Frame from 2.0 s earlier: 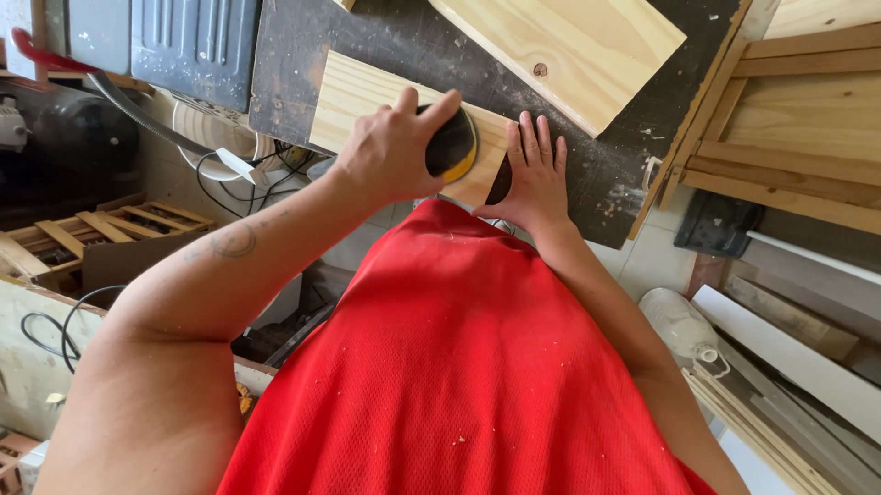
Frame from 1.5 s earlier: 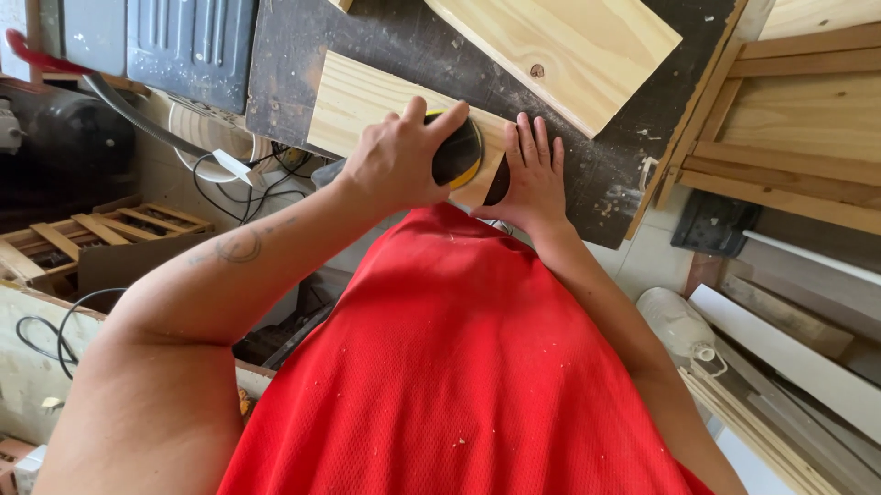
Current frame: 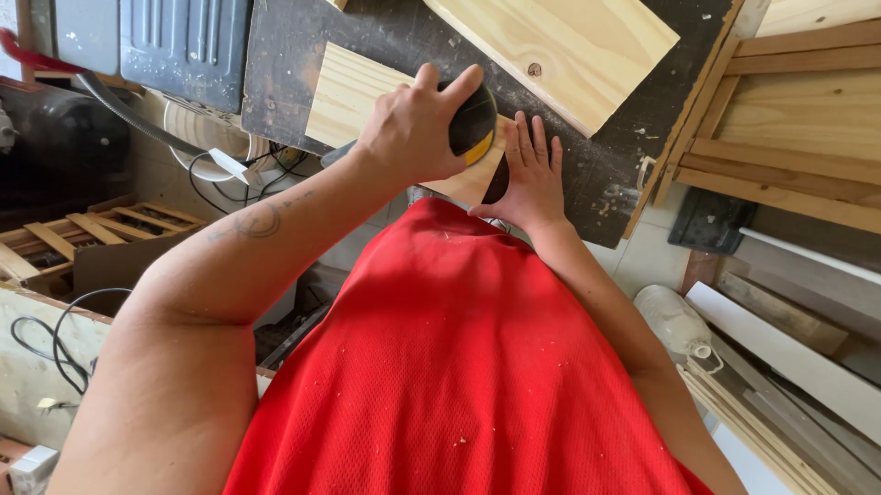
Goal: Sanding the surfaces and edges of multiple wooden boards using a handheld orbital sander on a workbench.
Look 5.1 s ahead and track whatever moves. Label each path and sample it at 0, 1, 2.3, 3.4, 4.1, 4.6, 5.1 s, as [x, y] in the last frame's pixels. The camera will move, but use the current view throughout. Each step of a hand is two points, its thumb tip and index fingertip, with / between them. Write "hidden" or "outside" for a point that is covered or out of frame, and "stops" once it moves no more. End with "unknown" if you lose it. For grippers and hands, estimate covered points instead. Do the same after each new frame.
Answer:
black and yellow orbital sander: [465, 124] [417, 152] [415, 71] [362, 50] [463, 115] [472, 125] [461, 131]
left hand: [466, 147]/[472, 80] [418, 194]/[416, 105] [435, 88]/[410, 12] [368, 55]/[344, 18] [457, 145]/[472, 65] [466, 157]/[483, 77] [463, 167]/[473, 88]
right hand: [466, 214]/[511, 121] [469, 215]/[507, 117] [476, 200]/[506, 110] [476, 193]/[511, 102] [475, 195]/[530, 96] [475, 199]/[526, 100] [474, 199]/[523, 99]

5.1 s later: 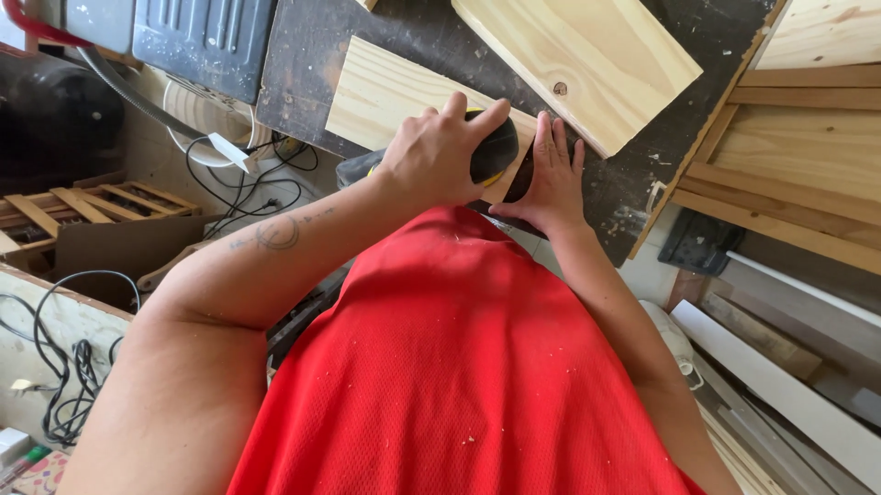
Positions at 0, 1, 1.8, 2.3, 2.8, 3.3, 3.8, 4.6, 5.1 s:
black and yellow orbital sander: [486, 147] [442, 97] [331, 124] [365, 64] [445, 137] [237, 150] [210, 139] [369, 140] [355, 78]
narrow pine board with dark knot: [424, 115] [424, 115] [424, 115] [424, 115] [424, 115] [411, 120] [408, 110] [418, 135] [413, 130]
left hand: [484, 181]/[502, 105] [460, 129]/[443, 40] [338, 152]/[307, 73] [371, 73]/[346, 31] [457, 162]/[455, 87] [251, 188]/[191, 114] [230, 175]/[150, 97] [385, 167]/[364, 92] [364, 95]/[330, 22]
right hand: [486, 211]/[544, 117] [490, 208]/[531, 118] [490, 208]/[531, 117] [491, 204]/[531, 115] [488, 211]/[533, 115] [467, 207]/[463, 159] [499, 136]/[502, 111] [463, 221]/[492, 113] [466, 220]/[495, 115]

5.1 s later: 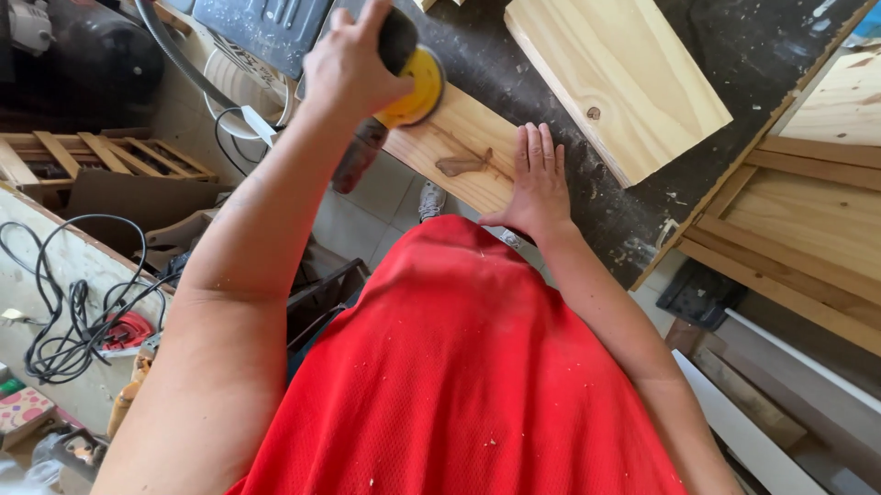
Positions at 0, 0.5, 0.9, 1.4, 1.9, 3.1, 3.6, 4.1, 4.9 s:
black and yellow orbital sander: [399, 69] [450, 106] [370, 120] [398, 50] [444, 96] [420, 161] [334, 94] [367, 55] [455, 156]
left hand: [405, 85]/[386, 12] [463, 127]/[457, 63] [391, 150]/[380, 73] [408, 67]/outside [457, 118]/[461, 48] [441, 185]/[433, 114] [344, 107]/[319, 37] [366, 68]/[350, 19] [462, 193]/[471, 112]
right hand: [478, 225]/[523, 128] [477, 223]/[521, 128] [472, 227]/[514, 128] [477, 223]/[514, 123] [482, 224]/[521, 125] [484, 222]/[517, 123] [482, 222]/[521, 121] [480, 219]/[520, 118] [491, 204]/[512, 117]

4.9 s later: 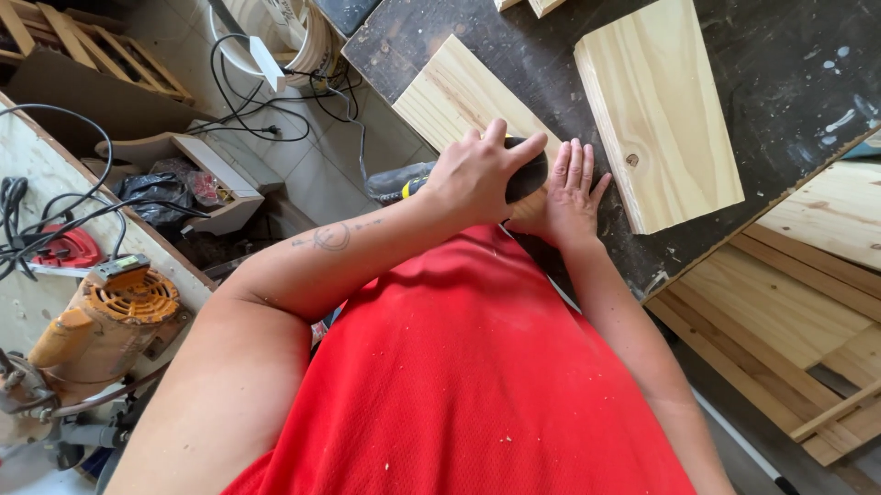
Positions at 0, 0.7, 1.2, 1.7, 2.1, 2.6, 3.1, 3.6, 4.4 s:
black and yellow orbital sander: [512, 168] [458, 53] [537, 128] [485, 58] [490, 62] [508, 143] [428, 92] [501, 182] [443, 59]
left hand: [506, 204]/[543, 131] [459, 57]/outside [542, 151]/[567, 88] [488, 76]/[497, 4] [498, 77]/[507, 2] [517, 163]/[538, 101] [429, 109]/[428, 29] [504, 212]/[533, 145] [443, 68]/[440, 17]
right hand: [518, 218]/[565, 143] [503, 230]/[566, 147] [507, 230]/[566, 147] [503, 232]/[568, 149] [503, 230]/[568, 149] [502, 234]/[569, 150] [500, 232]/[571, 153] [514, 232]/[569, 155] [499, 234]/[570, 157]

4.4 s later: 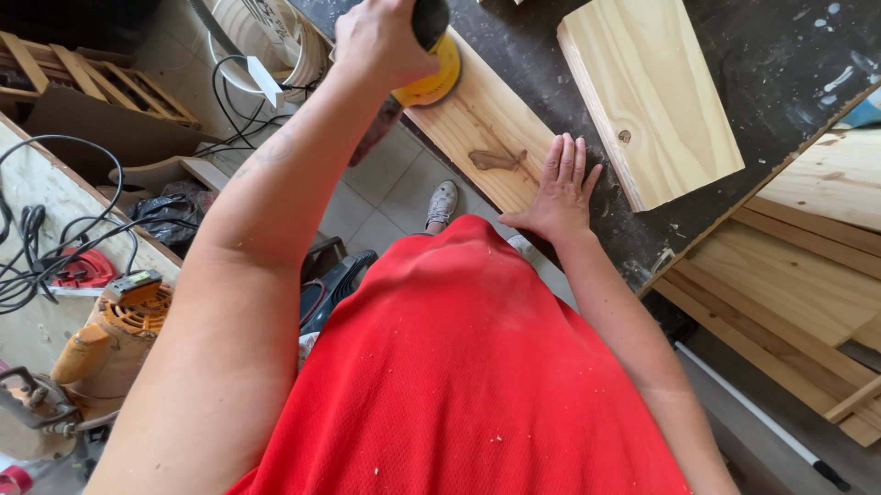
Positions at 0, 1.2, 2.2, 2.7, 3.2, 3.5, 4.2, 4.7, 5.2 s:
black and yellow orbital sander: [424, 51] [464, 41] [470, 46] [467, 95] [482, 154] [424, 101] [511, 85] [466, 132] [461, 51]
left hand: [425, 59]/[417, 9] [468, 44]/[452, 12] [471, 50]/[464, 8] [476, 112]/[478, 41] [489, 185]/[511, 111] [427, 125]/[428, 49] [519, 108]/[539, 36] [484, 154]/[485, 90] [468, 54]/[458, 18]

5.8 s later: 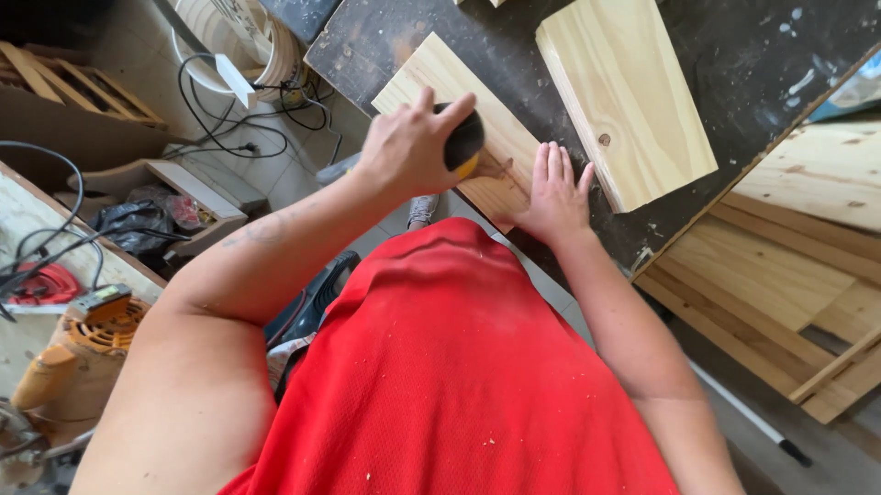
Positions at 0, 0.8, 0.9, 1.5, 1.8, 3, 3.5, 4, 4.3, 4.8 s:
black and yellow orbital sander: [453, 139] [222, 205] [219, 205] [220, 150] [262, 129] [431, 63] [497, 105] [444, 58] [398, 65] [449, 153]
narrow pine board with dark knot: [461, 131] [428, 114] [430, 112] [422, 111] [436, 122] [456, 130] stops
left hand: [471, 163]/[470, 95] [240, 229]/[183, 188] [237, 230]/[179, 187] [241, 186]/[173, 121] [283, 172]/[233, 93] [435, 83]/[426, 6] [506, 127]/[513, 59] [453, 74]/outside [404, 86]/[396, 3] [455, 189]/[472, 110]
right hand: [496, 215]/[547, 142] [499, 107]/[382, 108] [507, 116]/[380, 100] [462, 163]/[393, 78] [423, 182]/[465, 88] [476, 216]/[533, 131] stops

